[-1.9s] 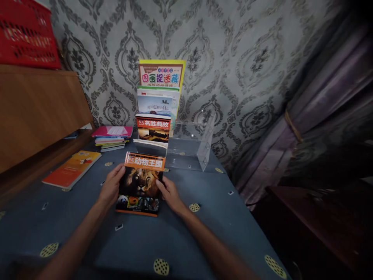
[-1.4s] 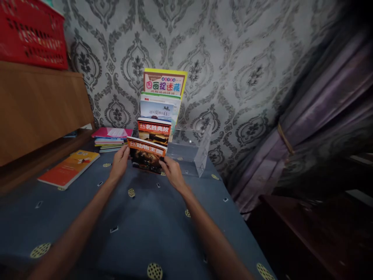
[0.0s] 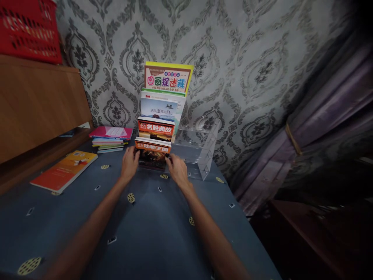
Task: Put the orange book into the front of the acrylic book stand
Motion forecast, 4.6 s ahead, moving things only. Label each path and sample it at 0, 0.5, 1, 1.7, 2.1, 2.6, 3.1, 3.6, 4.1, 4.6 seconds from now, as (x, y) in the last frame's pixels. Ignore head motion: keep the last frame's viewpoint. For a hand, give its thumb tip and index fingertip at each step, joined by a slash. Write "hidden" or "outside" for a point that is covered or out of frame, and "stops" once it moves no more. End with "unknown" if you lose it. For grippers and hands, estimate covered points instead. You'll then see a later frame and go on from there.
orange book with illustrated figures: (66, 170) (66, 170) (66, 170) (66, 170) (66, 168) (70, 159) (114, 195) (129, 211) (131, 210) (128, 210)
left hand: (139, 151)/(140, 148) (139, 150)/(141, 149) (138, 152)/(140, 149) (114, 159)/(115, 152) (82, 170)/(72, 167) (72, 161)/(69, 162) (112, 209)/(124, 198) (138, 217)/(143, 209) (128, 200)/(129, 186) (116, 198)/(115, 185)
right hand: (167, 158)/(166, 157) (167, 156)/(164, 157) (167, 158)/(164, 157) (166, 161)/(163, 159) (168, 164)/(167, 158) (168, 187)/(163, 187) (167, 187)/(163, 186) (138, 200)/(132, 197) (129, 195)/(132, 183) (141, 218)/(144, 197)

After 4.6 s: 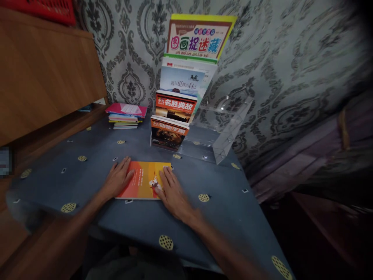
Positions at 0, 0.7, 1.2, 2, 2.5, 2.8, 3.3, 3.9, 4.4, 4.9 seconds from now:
orange book with illustrated figures: (143, 180) (144, 203) (143, 228) (151, 170) (153, 170) (151, 169) (153, 173) (135, 183) (138, 181) (139, 181)
left hand: (132, 170)/(131, 159) (128, 189)/(132, 177) (121, 210)/(130, 193) (135, 159)/(134, 161) (143, 164)/(145, 160) (149, 176)/(155, 171) (144, 158)/(148, 152) (134, 143)/(138, 144) (131, 148)/(135, 149) (138, 153)/(139, 150)
right hand: (155, 188)/(157, 172) (156, 232)/(156, 198) (168, 253)/(158, 231) (167, 155)/(169, 151) (164, 162)/(160, 153) (148, 169)/(140, 158) (158, 164)/(155, 158) (148, 214)/(145, 195) (122, 180)/(120, 172) (146, 161)/(141, 156)

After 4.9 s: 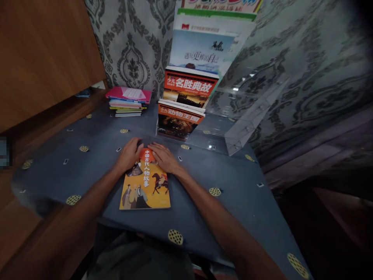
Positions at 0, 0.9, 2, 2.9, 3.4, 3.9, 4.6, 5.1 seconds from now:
orange book with illustrated figures: (146, 177) (146, 177) (146, 177) (149, 172) (153, 167) (155, 163) stops
left hand: (143, 144)/(144, 141) (167, 217)/(176, 198) (161, 209)/(179, 205) (133, 163)/(131, 153) (141, 159)/(142, 159) (142, 156)/(142, 154) stops
right hand: (153, 152)/(146, 147) (152, 152)/(146, 147) (155, 161)/(156, 150) (149, 199)/(154, 170) (150, 196)/(157, 164) (162, 179)/(168, 156) (166, 175)/(168, 156) (168, 173)/(170, 156)

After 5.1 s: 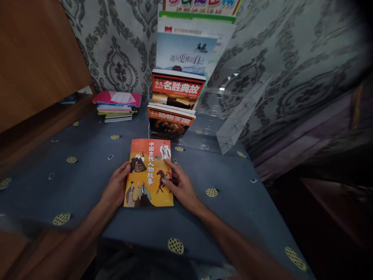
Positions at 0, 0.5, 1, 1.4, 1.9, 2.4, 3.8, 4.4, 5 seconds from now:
orange book with illustrated figures: (150, 172) (149, 172) (151, 171) (151, 171) (151, 170) (152, 167) (146, 165) stops
left hand: (135, 164)/(135, 162) (135, 164)/(134, 162) (135, 163)/(134, 162) (134, 164)/(135, 162) (136, 165)/(136, 161) (136, 163)/(135, 157) (137, 161)/(133, 153) (140, 171)/(138, 163) (141, 172)/(137, 164)
right hand: (162, 179)/(164, 161) (163, 178)/(162, 161) (164, 177)/(162, 160) (164, 176)/(162, 160) (164, 177)/(167, 154) (165, 175)/(165, 159) (160, 175)/(161, 158) (166, 175)/(161, 169) (165, 176)/(162, 169)

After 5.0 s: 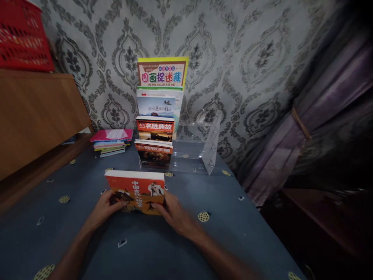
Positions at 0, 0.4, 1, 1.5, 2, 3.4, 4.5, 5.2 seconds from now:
orange book with illustrated figures: (138, 193) (140, 187) (152, 165) (154, 143) (154, 141) (154, 142) (154, 146) (156, 146)
left hand: (130, 202)/(127, 195) (132, 195)/(132, 190) (145, 172)/(143, 171) (148, 149)/(147, 148) (146, 148)/(146, 145) (144, 147)/(142, 145) (145, 150)/(143, 150) (145, 150)/(144, 151)
right hand: (152, 203)/(150, 196) (152, 199)/(150, 190) (160, 171)/(158, 167) (164, 149)/(162, 146) stops

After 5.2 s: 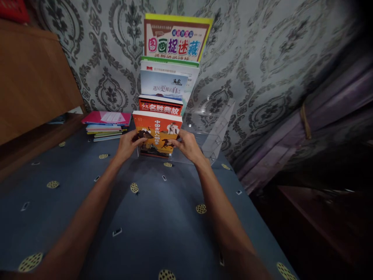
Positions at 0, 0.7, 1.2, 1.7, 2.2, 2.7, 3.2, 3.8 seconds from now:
orange book with illustrated figures: (157, 133) (154, 139) (156, 141) stops
left hand: (146, 138)/(144, 138) (143, 137)/(138, 135) (142, 134)/(140, 132) (142, 134)/(141, 134) (141, 134)/(142, 135) (141, 135)/(142, 136) (141, 135)/(141, 122) (132, 155)/(132, 144)
right hand: (166, 138)/(166, 136) (167, 145)/(166, 141) (169, 148)/(168, 142) (169, 148)/(168, 145) (167, 149)/(169, 146) (169, 150)/(167, 146) (170, 146)/(168, 144) (171, 174)/(171, 161)

